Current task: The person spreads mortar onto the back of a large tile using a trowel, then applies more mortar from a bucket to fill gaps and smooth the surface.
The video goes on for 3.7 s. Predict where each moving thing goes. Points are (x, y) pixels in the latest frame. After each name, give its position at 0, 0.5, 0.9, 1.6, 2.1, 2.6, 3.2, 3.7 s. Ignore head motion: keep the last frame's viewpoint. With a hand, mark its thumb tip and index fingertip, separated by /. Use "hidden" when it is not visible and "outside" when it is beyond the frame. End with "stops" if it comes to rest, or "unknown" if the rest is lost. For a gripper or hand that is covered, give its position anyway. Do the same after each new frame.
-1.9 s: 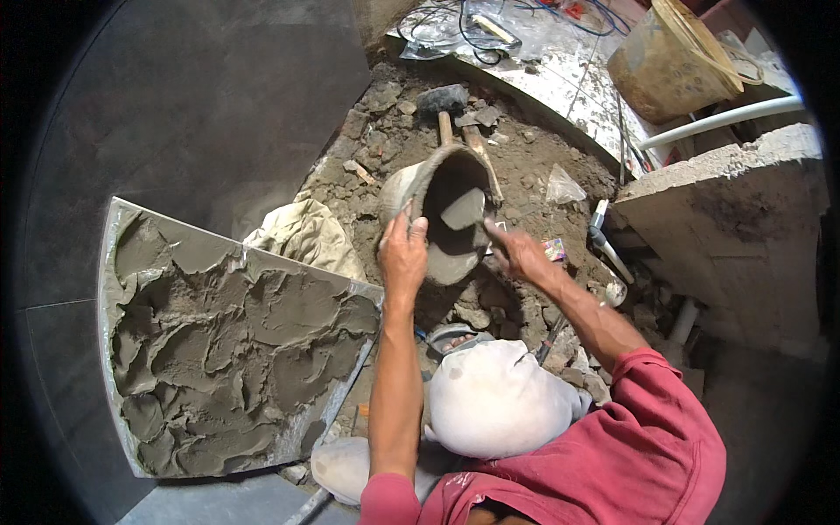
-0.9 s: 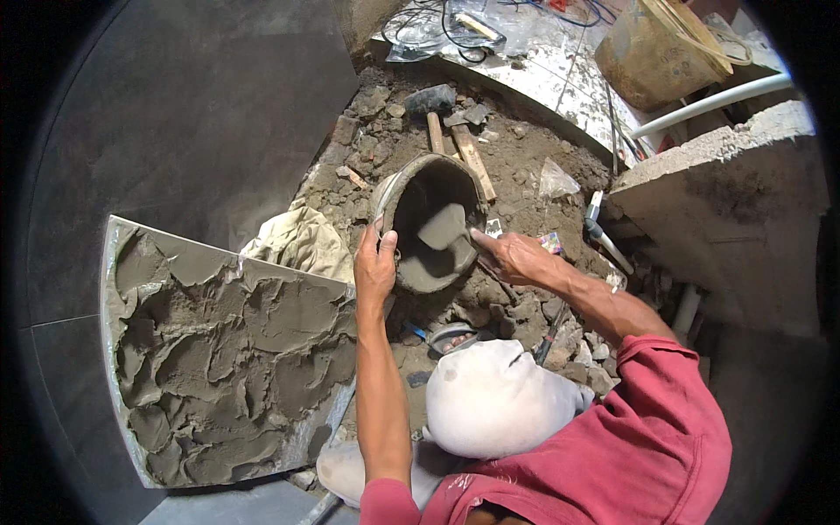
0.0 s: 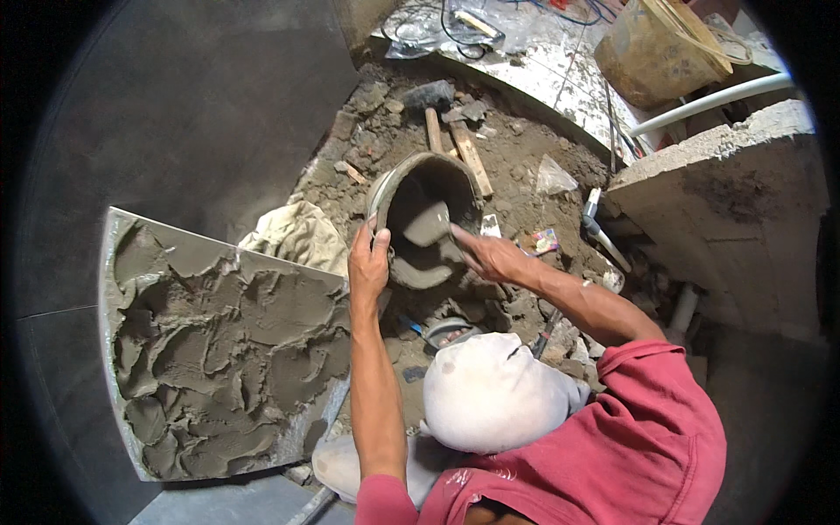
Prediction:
steel trowel with wooden handle: (434, 226) (450, 245) (450, 225) (454, 228) (461, 208) (453, 243) (460, 210) (379, 310)
small grey mortar bucket: (424, 219) (428, 216) (425, 213) (430, 209) (433, 205) (431, 218) (402, 201) (391, 193)
left hand: (384, 229)/(377, 216) (391, 222)/(382, 212) (388, 222)/(376, 211) (400, 216)/(388, 206) (421, 209)/(406, 196) (408, 235)/(398, 220) (350, 225)/(343, 218) (442, 379)/(436, 376)
right hand: (468, 255)/(455, 228) (491, 265)/(473, 240) (478, 257)/(474, 229) (481, 259)/(481, 241) (499, 207)/(483, 192) (494, 248)/(474, 231) (491, 253)/(489, 225) (419, 317)/(414, 300)

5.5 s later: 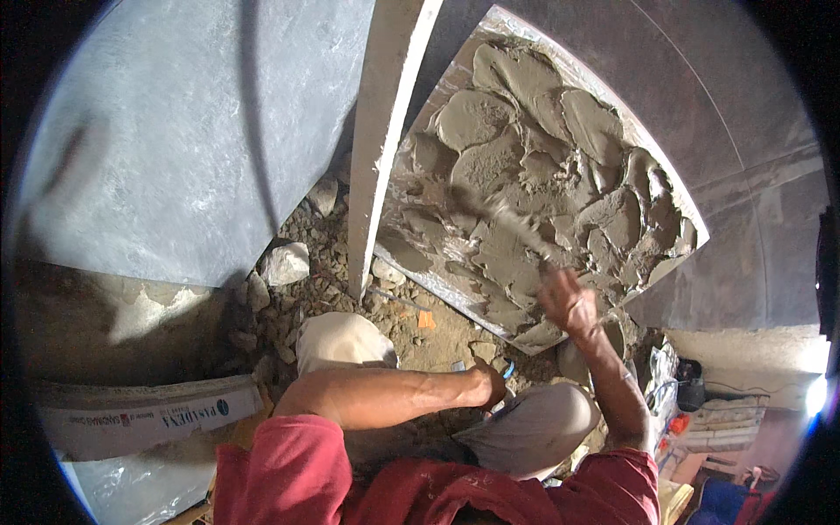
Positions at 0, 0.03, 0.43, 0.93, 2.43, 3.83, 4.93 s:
steel trowel with wooden handle: (528, 238) (516, 242) (481, 187) (568, 201) (524, 317) (599, 243) (537, 192)
right hand: (546, 288)/(549, 268) (538, 293)/(540, 272) (511, 249)/(514, 226) (576, 262)/(589, 240) (541, 354)/(540, 335) (609, 286)/(612, 267) (557, 238)/(554, 229)

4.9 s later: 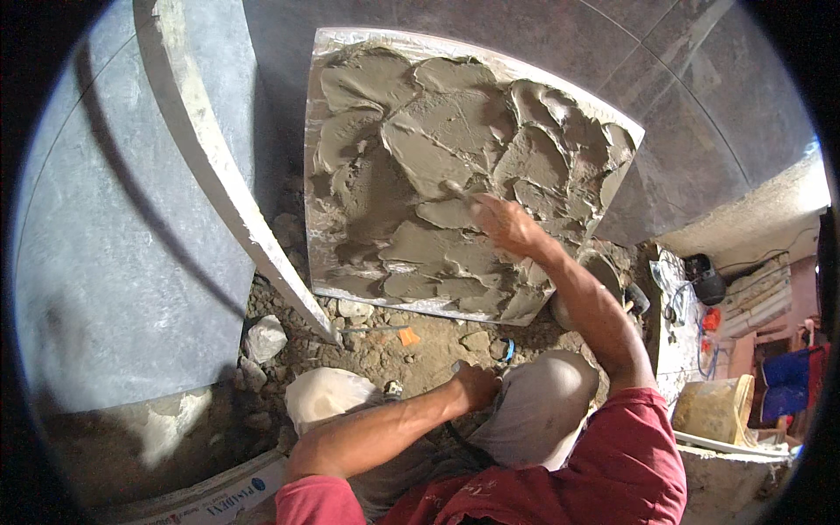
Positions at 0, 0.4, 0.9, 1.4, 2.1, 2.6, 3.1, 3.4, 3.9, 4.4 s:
steel trowel with wooden handle: (444, 177) (444, 193) (493, 178) (523, 195) (510, 153) (437, 149) (401, 97) (378, 150) (466, 196) (544, 240)
left hand: (481, 397)/(490, 380) (485, 398)/(486, 392) (482, 393)/(485, 387) (476, 397)/(476, 389) (475, 397)/(475, 391) (481, 399)/(477, 393) (485, 390)/(484, 385) (481, 392)/(481, 387) (486, 400)/(491, 382) (483, 397)/(485, 386)
right hand: (480, 211)/(478, 202) (487, 231)/(485, 215) (516, 210)/(517, 206) (554, 230)/(550, 224) (535, 197)/(517, 191) (462, 181)/(461, 189) (423, 136)/(431, 129) (415, 177)/(425, 188) (496, 234)/(497, 227) (555, 272)/(559, 262)

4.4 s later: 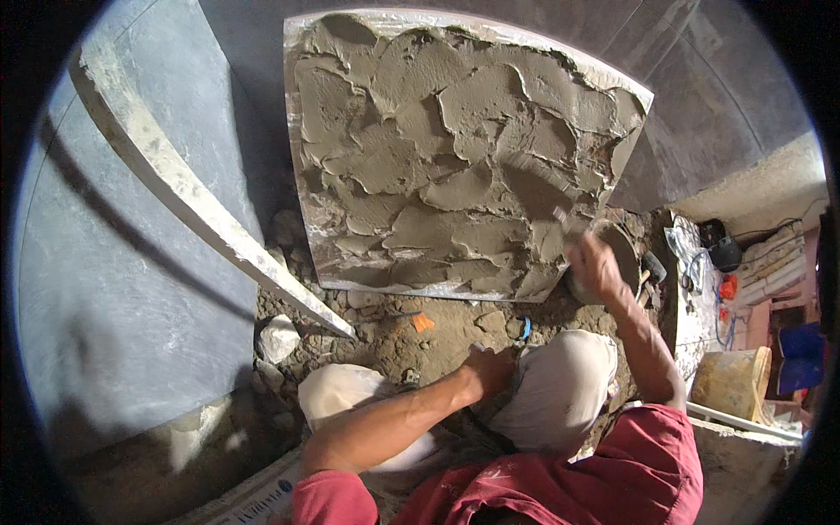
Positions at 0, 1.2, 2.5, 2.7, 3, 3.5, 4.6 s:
steel trowel with wooden handle: (558, 214) (523, 299) (627, 131) (630, 133) (668, 196) (377, 133) (322, 62)
left hand: (502, 381)/(504, 369) (500, 384)/(502, 370) (485, 369)/(485, 356) (485, 362)/(487, 351) (492, 360)/(500, 343) (507, 364)/(509, 357) (507, 361)/(507, 356)
right hand: (571, 249)/(575, 238) (551, 323)/(552, 307) (656, 168)/(656, 163) (659, 165)/(663, 164) (678, 227)/(681, 225) (428, 190)/(425, 164) (416, 75)/(369, 66)

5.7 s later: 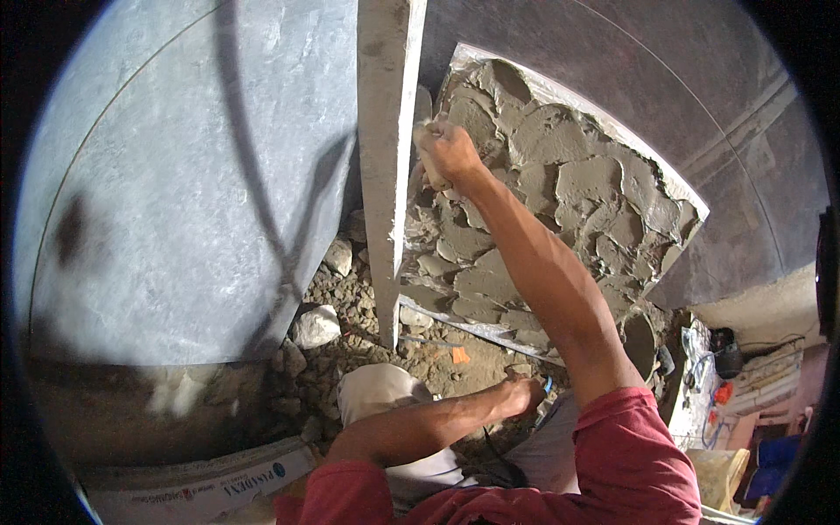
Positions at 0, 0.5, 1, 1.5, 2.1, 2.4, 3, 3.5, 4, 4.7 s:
steel trowel with wooden handle: (423, 121) (676, 235) (670, 377) (638, 428) (678, 452) (720, 378) (761, 348) (761, 409) (753, 410) (772, 393)
small grey mortar bucket: (634, 345) (634, 345) (634, 345) (628, 349) (666, 374) (704, 383) (742, 376) (744, 416) (742, 421) (739, 424)
left hand: (531, 404)/(532, 397) (524, 411)/(528, 398) (536, 401)/(543, 385) (609, 331)/(590, 335) (666, 355)/(646, 356) (683, 359)/(660, 367) (729, 313)/(704, 338) (683, 377)/(673, 386) (689, 432)/(670, 443) (775, 409)/(754, 396)
right hand: (420, 140)/(419, 140) (655, 309)/(666, 283) (643, 410)/(653, 406) (622, 456)/(621, 455) (671, 473)/(661, 476) (712, 410)/(711, 408) (757, 399)/(755, 388) (755, 420)/(758, 416) (744, 430)/(748, 429) (784, 386)/(766, 397)

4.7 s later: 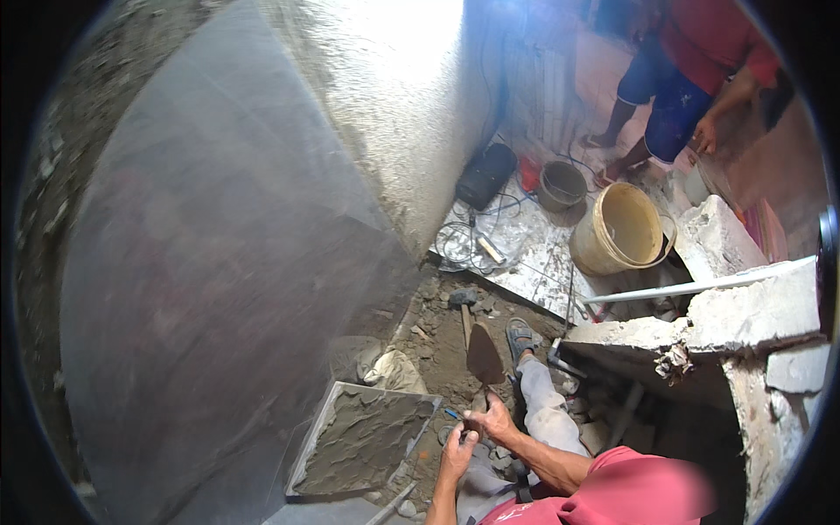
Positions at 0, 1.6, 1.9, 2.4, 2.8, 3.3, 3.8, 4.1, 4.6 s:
steel trowel with wooden handle: (486, 365) (398, 488) (393, 492) (397, 495) (387, 492) (411, 487) (434, 505) (446, 512) (435, 497)
grey bucket full of mortar with an orange-handled tool: hidden (788, 297) (788, 297) (788, 297) (611, 245) (461, 305) (429, 338) (425, 356) (431, 376)
left hand: (470, 437)/(459, 425) (425, 516)/(426, 517) (420, 520)/(421, 522) (425, 517)/(426, 516) (419, 518)/(421, 516) (435, 517)/(437, 518) outside outside (462, 522)/outside
right hand: (463, 413)/(474, 400) (573, 428)/(575, 417) (574, 432)/(574, 425) (685, 237)/(682, 228) (618, 183)/(621, 191) (595, 239)/(605, 253) (484, 343)/(494, 345) (462, 373)/(470, 371) (468, 390)/(475, 387)

